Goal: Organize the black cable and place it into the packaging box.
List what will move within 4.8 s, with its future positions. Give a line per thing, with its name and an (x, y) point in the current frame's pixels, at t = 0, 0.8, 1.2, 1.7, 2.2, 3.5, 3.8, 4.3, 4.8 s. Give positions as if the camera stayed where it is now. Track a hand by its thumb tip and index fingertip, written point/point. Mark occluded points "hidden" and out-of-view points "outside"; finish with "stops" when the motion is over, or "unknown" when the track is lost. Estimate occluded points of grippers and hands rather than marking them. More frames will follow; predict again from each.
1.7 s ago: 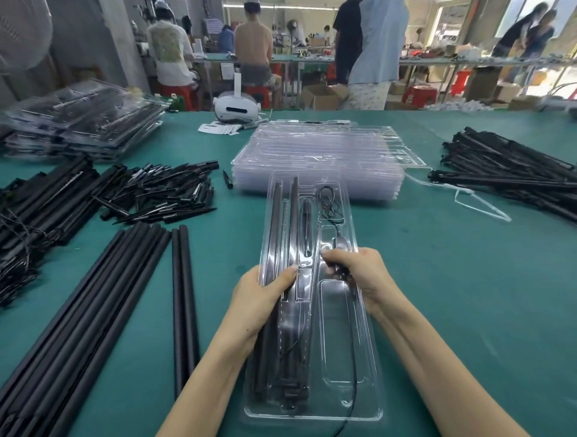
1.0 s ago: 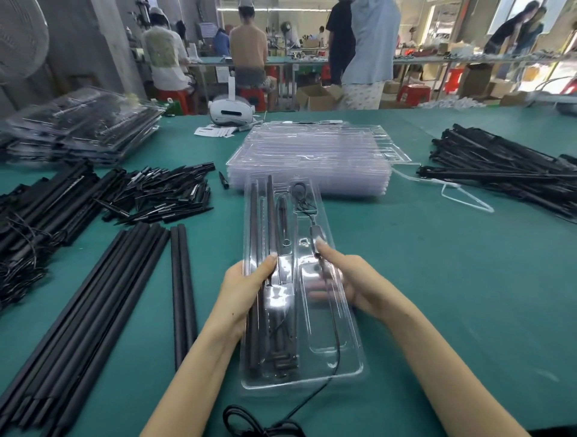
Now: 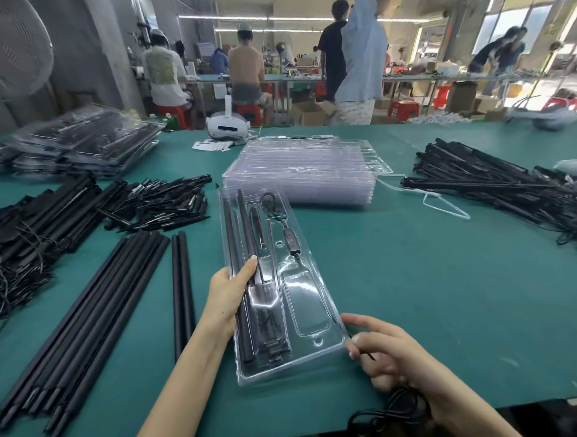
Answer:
clear plastic clamshell box filled with black parts: (278, 284) (268, 280) (270, 282) (268, 280) (270, 283) (272, 281) (275, 280) (274, 283) (290, 285)
black cable with inline controller: (368, 356) (339, 351) (339, 355) (341, 355) (341, 354) (344, 361) (340, 361) (338, 362) (345, 361)
left hand: (258, 255)/(258, 270) (251, 251)/(247, 262) (254, 252)/(246, 258) (251, 251)/(249, 255) (254, 249)/(245, 259) (253, 258)/(259, 267) (253, 254)/(252, 259) (252, 256)/(246, 261) (266, 254)/(260, 260)
right hand: (344, 349)/(331, 326) (319, 326)/(312, 339) (310, 336)/(320, 353) (310, 335)/(319, 351) (310, 338)/(319, 353) (307, 339)/(320, 354) (311, 337)/(317, 358) (306, 343)/(314, 359) (321, 361)/(324, 315)

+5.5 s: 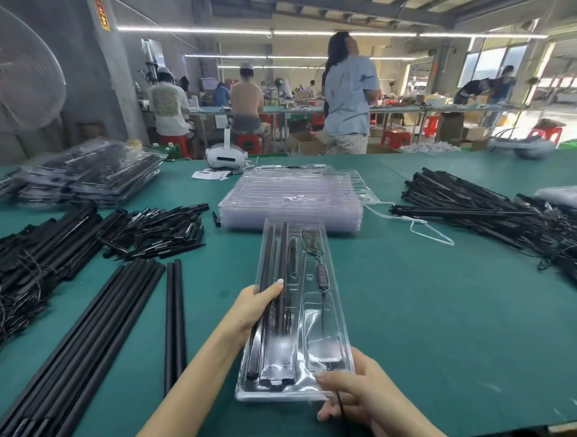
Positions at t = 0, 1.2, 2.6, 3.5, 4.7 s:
clear plastic clamshell box filled with black parts: (296, 308) (290, 318) hidden (313, 331) (318, 333)
black cable with inline controller: (335, 387) (328, 413) hidden outside (214, 428)
left hand: (288, 276)/(275, 291) (287, 289)/(288, 299) unknown
right hand: (306, 387)/(305, 360) (355, 348)/(345, 313) unknown

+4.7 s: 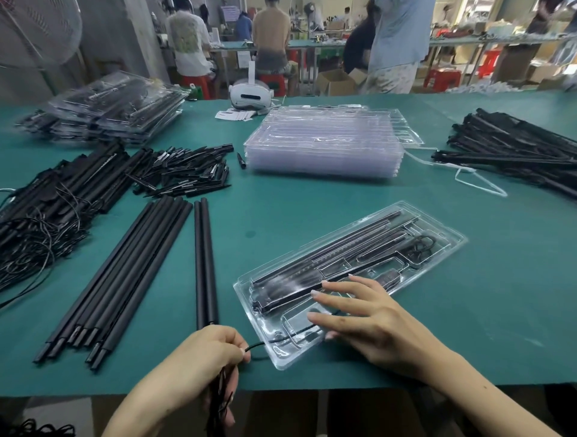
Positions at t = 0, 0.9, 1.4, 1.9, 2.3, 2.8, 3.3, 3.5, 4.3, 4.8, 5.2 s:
clear plastic clamshell box filled with black parts: (350, 275) (350, 276) (380, 268) (379, 247) (378, 253) (378, 260) (382, 263) (380, 264) (387, 256) (382, 260) (376, 265)
black cable with inline controller: (243, 351) (240, 354) (229, 270) (224, 225) stops
left hand: (240, 357)/(245, 361) (267, 311)/(251, 330) (222, 295)/(231, 266) (274, 247)/(272, 279) (269, 269)/(279, 273) (259, 289)/(266, 280) (260, 281)/(270, 277) (260, 280)/(264, 276) (262, 279)/(269, 272) (261, 273)/(265, 277) (256, 289)/(253, 290)
right hand: (328, 326)/(311, 313) (322, 344)/(313, 318) (335, 309)/(316, 294) (315, 277)/(304, 261) (308, 287)/(297, 269) (301, 302)/(299, 279) (299, 296)/(294, 278) (298, 300)/(294, 280) (284, 282)/(270, 270) (263, 279)/(266, 282) (259, 288)/(263, 301)

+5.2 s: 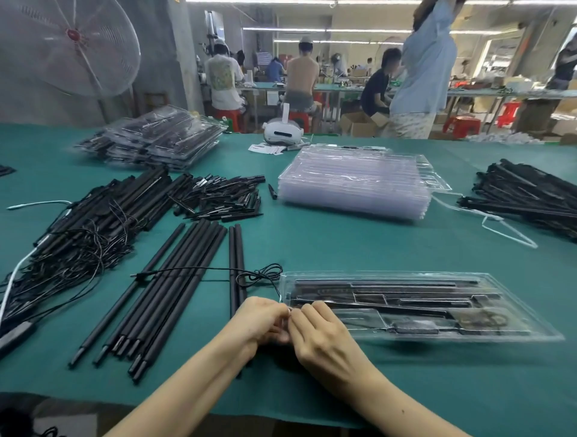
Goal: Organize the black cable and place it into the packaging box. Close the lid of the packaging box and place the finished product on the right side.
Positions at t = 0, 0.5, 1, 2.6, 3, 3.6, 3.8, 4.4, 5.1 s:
clear plastic clamshell box filled with black parts: (410, 306) (411, 311) (410, 310) outside outside outside (518, 242) stops
black cable with inline controller: (260, 276) (260, 276) (260, 276) (510, 390) hidden hidden hidden hidden hidden
transparent plastic clamshell box: hidden hidden hidden hidden hidden hidden hidden (380, 162) (396, 168)
left hand: (288, 318)/(287, 319) (296, 306)/(297, 317) (291, 324)/(289, 318) unknown
right hand: (295, 318)/(296, 330) (295, 349)/(293, 313) (416, 317)/(402, 297) outside outside outside (502, 235)/(513, 205) (392, 200)/(376, 189) (413, 206)/(405, 201)

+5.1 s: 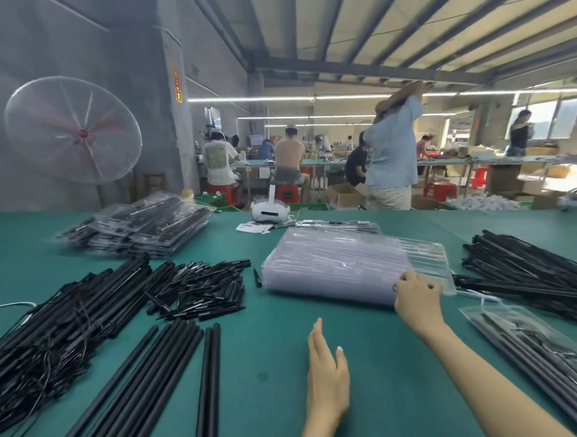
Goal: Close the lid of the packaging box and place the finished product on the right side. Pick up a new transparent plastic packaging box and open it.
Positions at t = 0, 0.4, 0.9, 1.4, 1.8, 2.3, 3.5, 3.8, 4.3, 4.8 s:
transparent plastic clamshell box: (379, 257) (361, 340) (329, 401) (349, 413) (346, 387) stops
pair of long black rods: (209, 380) (209, 380) (209, 380) (209, 380) (209, 408) (218, 383) (329, 377) (335, 374) (340, 376) (345, 378)
left hand: (334, 346)/(316, 314) (369, 365)/(376, 333) (353, 397)/(347, 354) (327, 389)/(330, 361) (225, 355)/(212, 344) (223, 308)/(219, 334) (268, 353)/(256, 332) (269, 358)/(279, 345) (238, 370)/(238, 344) (232, 373)/(225, 345)
right hand: (403, 293)/(395, 287) (402, 407)/(399, 399) (409, 414)/(403, 423) (338, 372)/(337, 346) (354, 361)/(351, 336) (353, 361)/(351, 336) (381, 391)/(388, 387) (381, 385)/(385, 386) (368, 382)/(390, 391) (355, 378)/(351, 378)

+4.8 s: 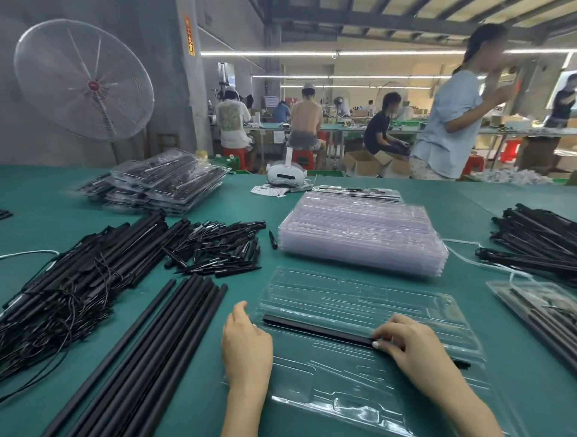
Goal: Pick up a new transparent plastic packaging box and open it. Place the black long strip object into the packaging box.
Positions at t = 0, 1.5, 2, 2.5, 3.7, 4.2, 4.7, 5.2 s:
short black plastic stakes: hidden hidden hidden (231, 268) (411, 374) (407, 381) hidden hidden
left hand: (248, 329)/(242, 303) (274, 328)/(291, 306) (262, 283)/(262, 275) (231, 271)/(240, 254) (406, 369)/(416, 355) (393, 397)/(401, 399) (408, 436)/(414, 418) (284, 291)/(293, 282)
right hand: (372, 343)/(368, 342) (368, 340)/(369, 340) (360, 334)/(344, 332) (351, 326)/(338, 319) (451, 318)/(434, 317) (431, 315)/(419, 320) (403, 325)/(398, 333) (359, 345)/(357, 351)

